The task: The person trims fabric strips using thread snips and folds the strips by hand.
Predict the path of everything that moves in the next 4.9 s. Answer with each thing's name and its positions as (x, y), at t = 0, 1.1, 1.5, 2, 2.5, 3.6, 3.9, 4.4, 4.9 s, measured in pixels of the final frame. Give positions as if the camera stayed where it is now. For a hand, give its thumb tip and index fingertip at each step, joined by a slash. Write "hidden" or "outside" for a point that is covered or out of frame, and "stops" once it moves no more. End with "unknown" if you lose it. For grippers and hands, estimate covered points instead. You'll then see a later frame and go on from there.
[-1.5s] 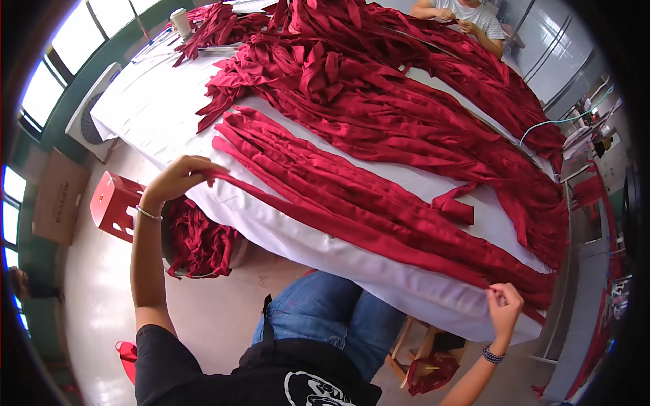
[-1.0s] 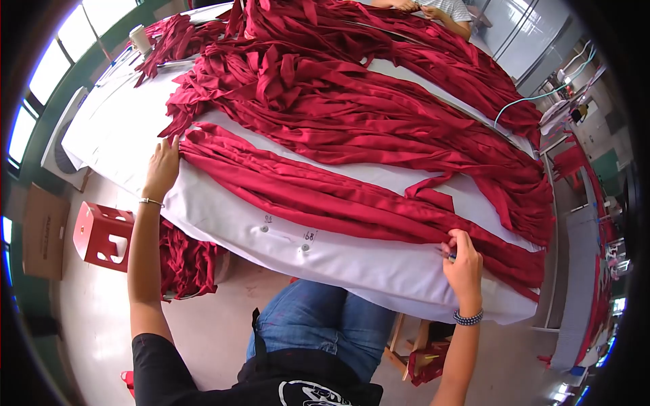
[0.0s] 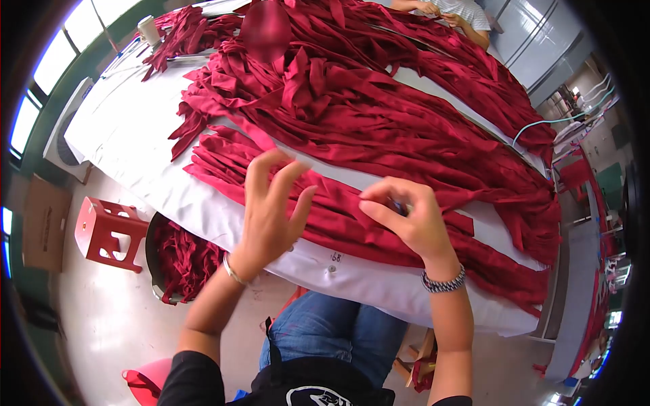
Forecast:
red fabric strip: (308, 166) (332, 285) (328, 289) (334, 291) (334, 312) (337, 323) (337, 325) (340, 328) (341, 330)
thread snips: (399, 207) (355, 288) (348, 294) (390, 299) (363, 316) stops
left hand: (309, 185)/(303, 172) (335, 291)/(341, 285) (332, 298)/(337, 292) (337, 295)/(328, 281) (342, 306)/(343, 303) (348, 317)/(349, 311) (348, 317)/(350, 312) (351, 321)/(352, 315) (352, 321)/(353, 317)
right hand: (364, 206)/(367, 202) (354, 298)/(367, 277) (355, 299)/(363, 284) (366, 303)/(374, 289) (355, 319)/(367, 300) (360, 317)/(372, 303) (363, 319)/(376, 306) stops

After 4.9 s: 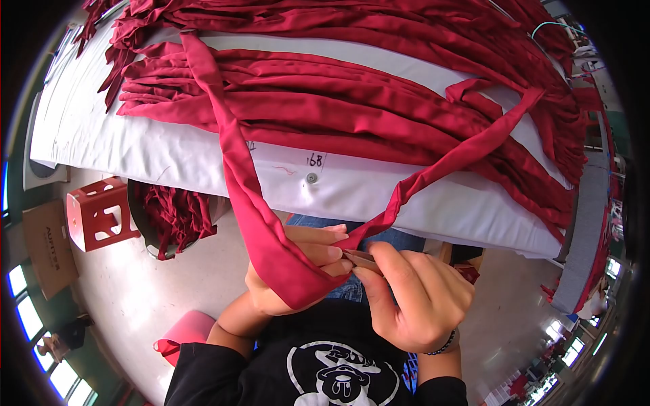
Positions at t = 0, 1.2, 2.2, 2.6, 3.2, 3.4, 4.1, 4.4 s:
red fabric strip: (330, 280) (338, 281) (340, 281) (350, 255) (371, 271) stops
thread snips: (366, 261) (373, 260) (374, 260) (425, 256) (428, 279) (440, 291) (393, 277) (392, 283)
left hand: (346, 261)/(346, 259) (354, 265)/(350, 257) (355, 267)/(353, 261) (329, 257)/(313, 234) (373, 279)/(360, 272) (372, 279)/(375, 284) (371, 274)/(372, 282) (368, 274)/(371, 283)
right hand: (366, 263)/(383, 245) (376, 261)/(390, 250) (374, 263)/(392, 257) (372, 260)/(384, 238) (376, 274)/(408, 234) (388, 308)/(436, 262) (380, 287)/(405, 263) (373, 290)/(400, 266)

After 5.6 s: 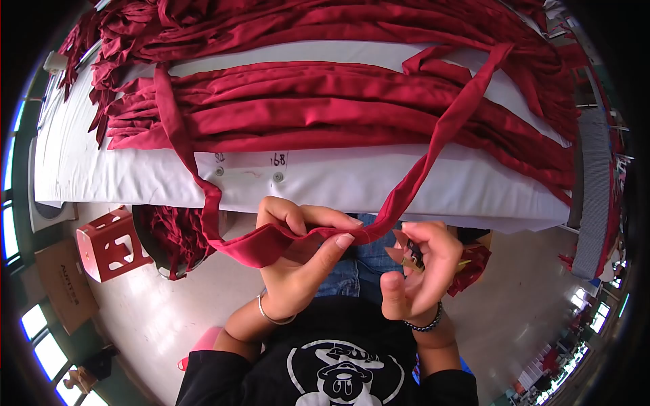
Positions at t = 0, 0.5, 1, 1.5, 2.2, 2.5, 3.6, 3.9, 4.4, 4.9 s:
red fabric strip: (340, 233) (334, 238) (336, 240) (331, 238) (332, 244) (332, 245) (359, 250) (361, 246) (363, 237) (362, 238)
thread snips: (407, 253) (371, 242) (400, 249) (404, 248) (372, 244) (409, 249) (391, 258) (387, 256) (374, 253) (370, 254)
left hand: (347, 239)/(298, 225) (345, 244)/(300, 231) (349, 244)/(304, 232) (350, 243)/(305, 223) (350, 248)/(306, 229) (352, 248)/(306, 228) (352, 256)/(351, 257) stops
right hand: (365, 273)/(408, 219) (355, 248)/(382, 224) (371, 251)/(397, 220) (374, 256)/(401, 213) (364, 251)/(382, 228) (384, 256)/(415, 216) (372, 263)/(400, 231) (372, 261)/(399, 231) (372, 261)/(389, 236) (369, 260)/(384, 238)

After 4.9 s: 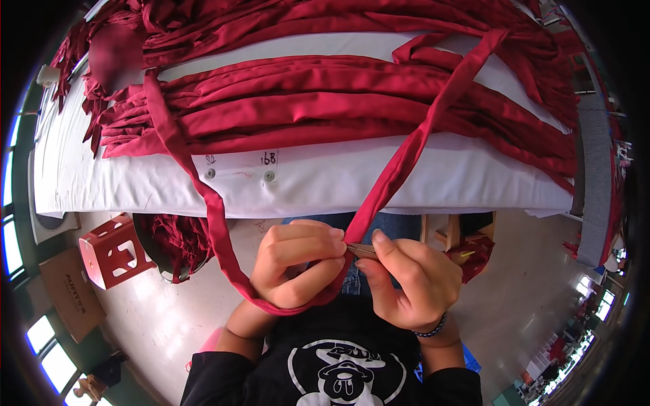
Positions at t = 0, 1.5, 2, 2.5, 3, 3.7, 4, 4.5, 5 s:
red fabric strip: (354, 235) (337, 241) (323, 165) (326, 162) stops
red fabric strip: hidden hidden hidden (236, 16) (323, 178) (368, 217) (354, 229) (359, 212) (358, 221)
thread snips: (364, 252) (396, 244) (414, 151) (437, 176) (425, 221) (385, 231) (387, 231) (407, 238) (388, 233)
left hand: (346, 255)/(340, 257) (353, 254)/(329, 236) (161, 294)/(217, 313) (246, 13)/(237, 0) (317, 191)/(310, 169) (355, 229)/(363, 210) (360, 232)/(365, 216) (352, 226)/(345, 215) (351, 233)/(349, 226)
right hand: (364, 258)/(377, 235) (357, 246)/(373, 199) (395, 157)/(410, 126) (414, 161)/(435, 147) (395, 235)/(398, 203) (367, 232)/(388, 210) (371, 229)/(391, 211) (382, 238)/(399, 220) (375, 239)/(395, 221)

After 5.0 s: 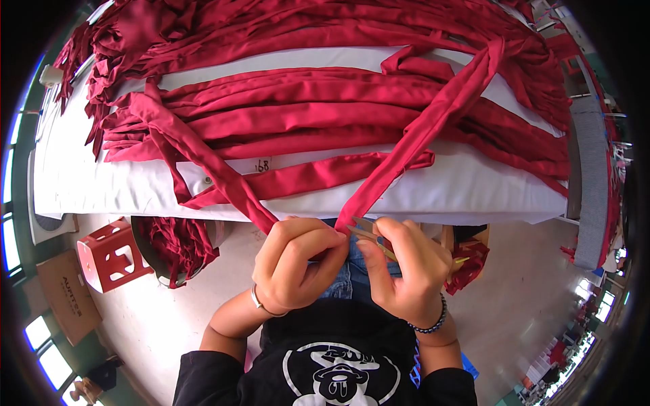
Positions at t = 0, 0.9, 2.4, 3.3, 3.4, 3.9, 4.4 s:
red fabric strip: (343, 223) (345, 223) (362, 203) (365, 210) (370, 210) (387, 205) (387, 209)
thread snips: (373, 235) (384, 241) (387, 218) (433, 237) (431, 224) (419, 214) (418, 213)
left hand: (338, 236)/(334, 228) (339, 237)/(335, 232) (353, 214)/(356, 205) (354, 219)/(354, 211) (360, 221)/(361, 213) (366, 220)/(375, 205) (362, 228)/(380, 210)
right hand: (361, 241)/(379, 223) (362, 239)/(380, 228) (374, 219)/(392, 212) (407, 222)/(420, 210) (409, 218)/(421, 206) (404, 214)/(420, 206) (408, 212)/(420, 210)

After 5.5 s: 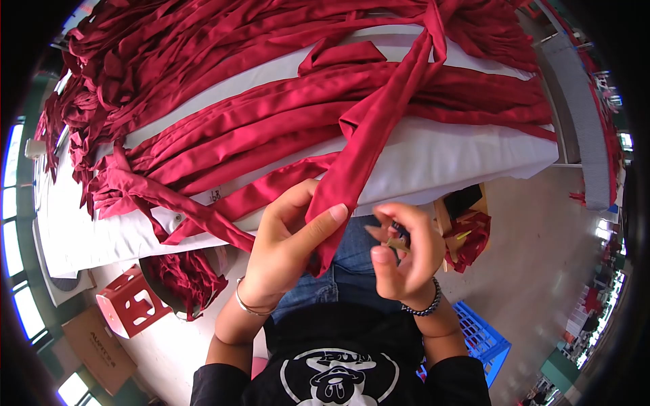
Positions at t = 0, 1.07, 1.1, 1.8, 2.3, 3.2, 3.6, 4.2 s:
thread snips: (393, 238) (374, 224) (375, 228) (370, 223) (368, 222) (373, 224) (371, 229) (366, 227)
left hand: (343, 212)/(345, 200) (332, 210)/(339, 201) (332, 209)/(339, 200) (331, 211)/(338, 204) (333, 212)/(339, 212) (333, 215)/(335, 215) (334, 213)/(336, 218) (321, 203)/(331, 215)
right hand: (361, 245)/(381, 207) (351, 224)/(372, 209) (352, 224)/(372, 209) (354, 225)/(370, 213) (355, 223)/(369, 212) (356, 224)/(371, 212) (350, 225)/(369, 213) (354, 223)/(366, 214)

